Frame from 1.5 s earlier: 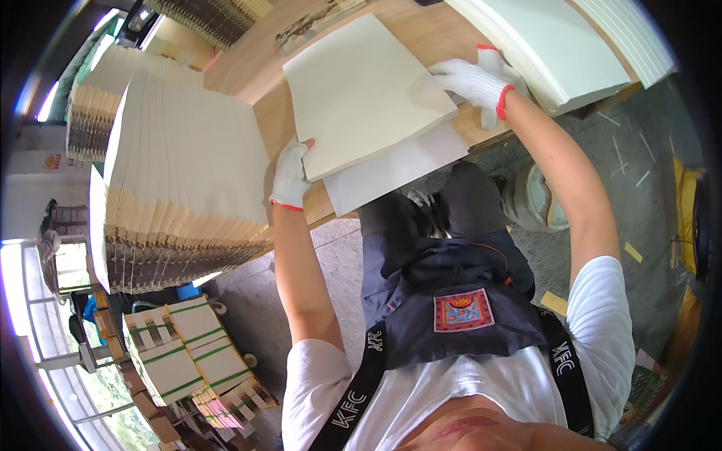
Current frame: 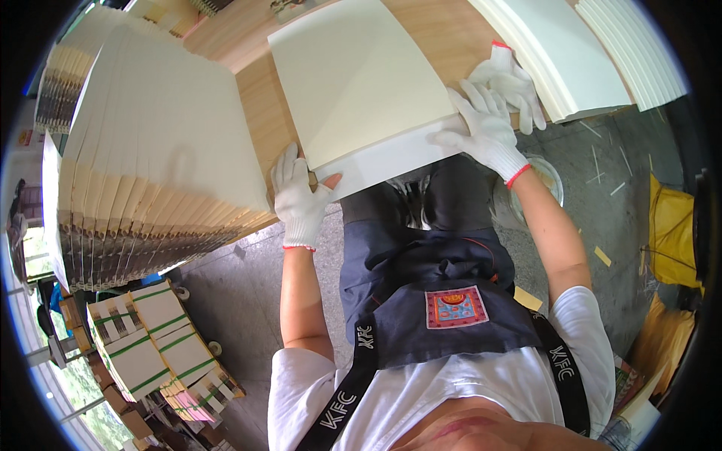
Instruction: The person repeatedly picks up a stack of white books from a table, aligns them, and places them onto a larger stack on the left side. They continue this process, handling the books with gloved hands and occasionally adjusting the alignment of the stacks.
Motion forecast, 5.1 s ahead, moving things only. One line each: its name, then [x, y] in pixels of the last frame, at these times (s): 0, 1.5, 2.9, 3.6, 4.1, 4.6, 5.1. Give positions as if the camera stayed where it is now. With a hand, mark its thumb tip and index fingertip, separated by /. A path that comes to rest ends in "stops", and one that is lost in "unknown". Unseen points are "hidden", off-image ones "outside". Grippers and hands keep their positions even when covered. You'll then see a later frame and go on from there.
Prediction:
white paper book block: [359, 81] [356, 76] [354, 69] [360, 67] [344, 67] [338, 63] [346, 62]
spare white glove with red cuff: [510, 83] [510, 83] [510, 83] [510, 83] [442, 119] [328, 179] [390, 148]
left hand: [337, 178]/[304, 158] [360, 187]/[341, 143] [340, 139]/[322, 141] [339, 134]/[395, 110] [345, 134]/[402, 111] [355, 124]/[405, 110] [341, 132]/[407, 114]
right hand: [434, 137]/[454, 87] [434, 136]/[452, 85] [410, 108]/[418, 103] [444, 88]/[444, 67] [454, 118]/[441, 114] [335, 176]/[322, 170] [403, 145]/[389, 141]

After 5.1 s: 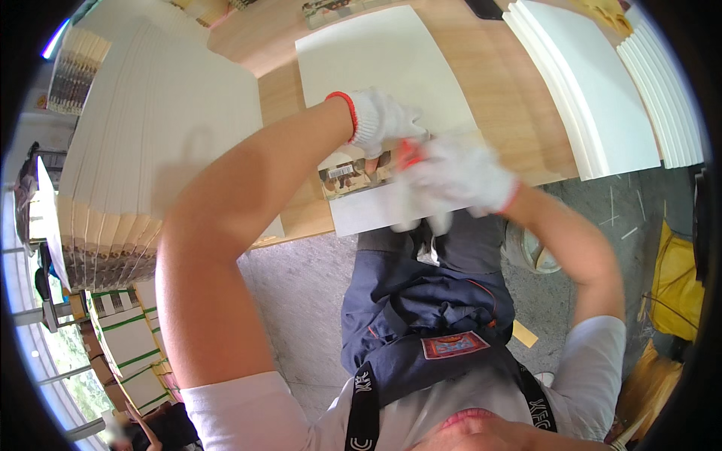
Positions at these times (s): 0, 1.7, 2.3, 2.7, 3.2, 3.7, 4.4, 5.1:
white paper book block: [381, 85] [371, 63] [64, 98] [102, 101] [171, 118] stops
white paper book block: [587, 85] [587, 85] [587, 85] [587, 85] [587, 85] [615, 101] [608, 94] [544, 73]
spare white glove with red cuff: [415, 189] [547, 130] stops
left hand: [366, 156]/[438, 148] [301, 127]/[302, 117] [28, 265]/[32, 236] [62, 238]/[79, 232] [91, 257]/[74, 252] [584, 111]/[583, 141] [587, 94]/[587, 112] [462, 32]/[472, 45]
right hand: [429, 183]/[415, 177] [461, 55]/[442, 51] unknown

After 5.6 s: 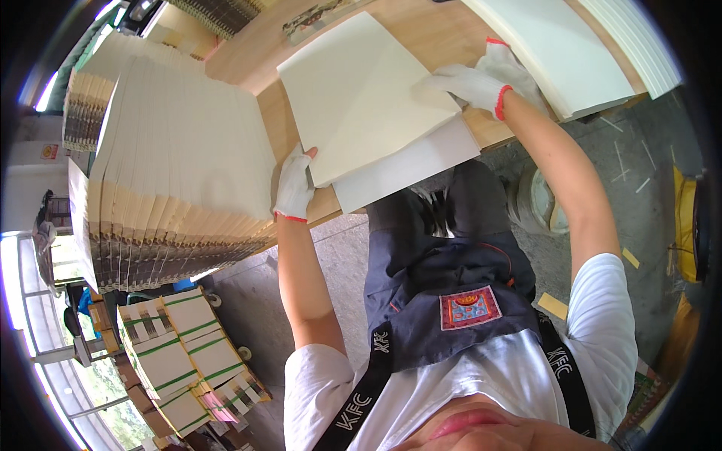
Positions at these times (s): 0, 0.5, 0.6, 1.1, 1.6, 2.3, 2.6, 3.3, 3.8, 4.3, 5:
white paper book block: [363, 99] [355, 102] [360, 103] [358, 102] [355, 102] [356, 97] [353, 97] [359, 93] [354, 95] [356, 94] [358, 85]
left hand: [310, 154]/[313, 142] [330, 178]/[300, 166] [341, 190]/[312, 174] [347, 195]/[317, 176] [347, 195]/[316, 174] [350, 194]/[319, 173] [351, 193]/[323, 175] [381, 201]/[364, 157] [373, 197]/[365, 154] [363, 184]/[368, 159] [348, 154]/[338, 158]
right hand: [422, 82]/[430, 91] [442, 104]/[453, 79] [448, 132]/[459, 92] [440, 153]/[454, 98] [437, 154]/[454, 96] [439, 153]/[455, 95] [442, 152]/[452, 95] [463, 118]/[465, 85] [432, 121]/[426, 112] [418, 116]/[423, 115] [416, 121]/[427, 114]

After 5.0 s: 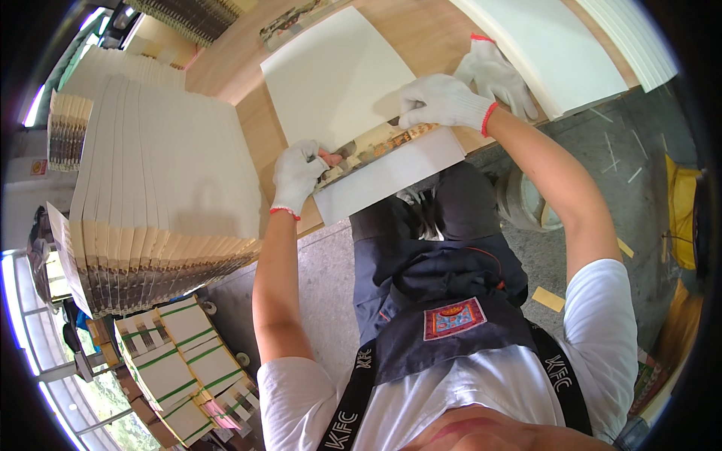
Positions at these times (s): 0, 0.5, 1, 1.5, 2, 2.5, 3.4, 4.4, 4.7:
white paper book block: [342, 88] [343, 87] [343, 85] [343, 93] [345, 82] [344, 88] [340, 88] [286, 38] [84, 126]
spare white glove with red cuff: [496, 74] [496, 74] [481, 67] [418, 142] [309, 202] [395, 163] [505, 87] stops
left hand: [335, 159]/[324, 163] [335, 155]/[334, 118] [342, 152]/[378, 125] [342, 143]/[386, 121] [340, 148]/[402, 128] [336, 150]/[387, 128] [323, 188]/[331, 179] [199, 190]/[196, 166] [54, 305]/[51, 281]
right hand: [404, 124]/[416, 116] [404, 118]/[414, 111] [480, 79]/[466, 57] [422, 143]/[408, 137] [319, 195]/[315, 189] [391, 163]/[384, 154] [446, 117]/[410, 122] [397, 14]/[378, 3] [77, 39]/[86, 32]

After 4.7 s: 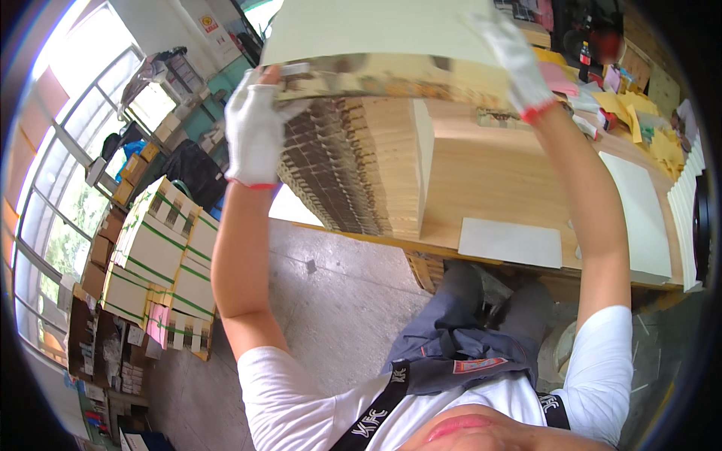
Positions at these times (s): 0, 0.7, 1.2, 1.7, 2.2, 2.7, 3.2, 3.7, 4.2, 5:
white paper book block: [384, 39] [338, 57] [428, 122] stops
white paper book block: [641, 214] [641, 214] [641, 214] [644, 230] [645, 220] [570, 195] [514, 189] [516, 192] stops
left hand: [273, 69]/[287, 61] [252, 96]/[242, 88] [580, 219]/[585, 217] [611, 238]/[614, 248] [631, 210]/[631, 218] [523, 175]/[524, 169] [466, 213]/[456, 203] [463, 249]/[454, 223] [464, 249]/[455, 220] [463, 248]/[454, 217]
right hand: [480, 16]/[468, 12] [392, 36]/[405, 49] [513, 252]/[512, 262] [561, 297]/[551, 303] [642, 267]/[630, 264] [609, 223]/[603, 212] [553, 218]/[561, 221] [540, 257]/[565, 233] stops

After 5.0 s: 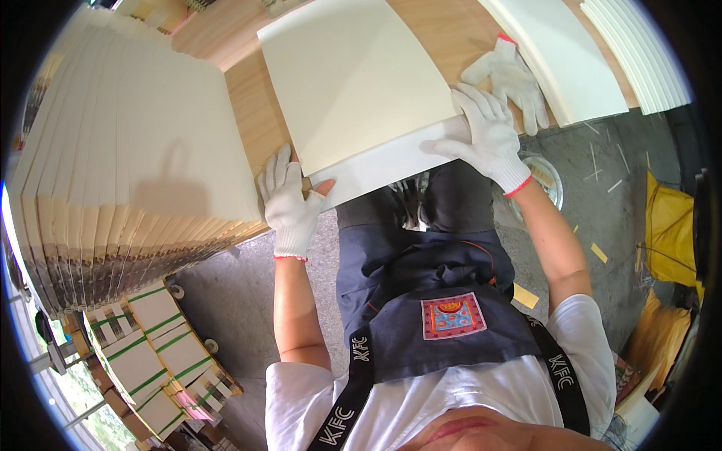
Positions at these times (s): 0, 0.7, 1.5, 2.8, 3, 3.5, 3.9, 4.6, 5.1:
white paper book block: [357, 81] [351, 86] [359, 90] [355, 69] [363, 68] [367, 60] [355, 62] [351, 69] [362, 66]
spare white glove with red cuff: [511, 79] [511, 79] [511, 79] [511, 79] [511, 79] [511, 79] [477, 92] [312, 192] [487, 118]
left hand: [329, 184]/[295, 156] [331, 180]/[296, 152] [396, 188]/[386, 160] [336, 141]/[315, 143] [334, 144]/[319, 132] [340, 130]/[400, 115] [334, 127]/[398, 114] [343, 132]/[406, 104] [343, 130]/[419, 112]
right hand: [434, 146]/[459, 89] [438, 140]/[456, 85] [462, 115]/[469, 79] [415, 106]/[426, 102] [412, 107]/[422, 100] [439, 84]/[438, 67] [487, 96]/[474, 80] [309, 178]/[300, 169] [484, 100]/[473, 93]

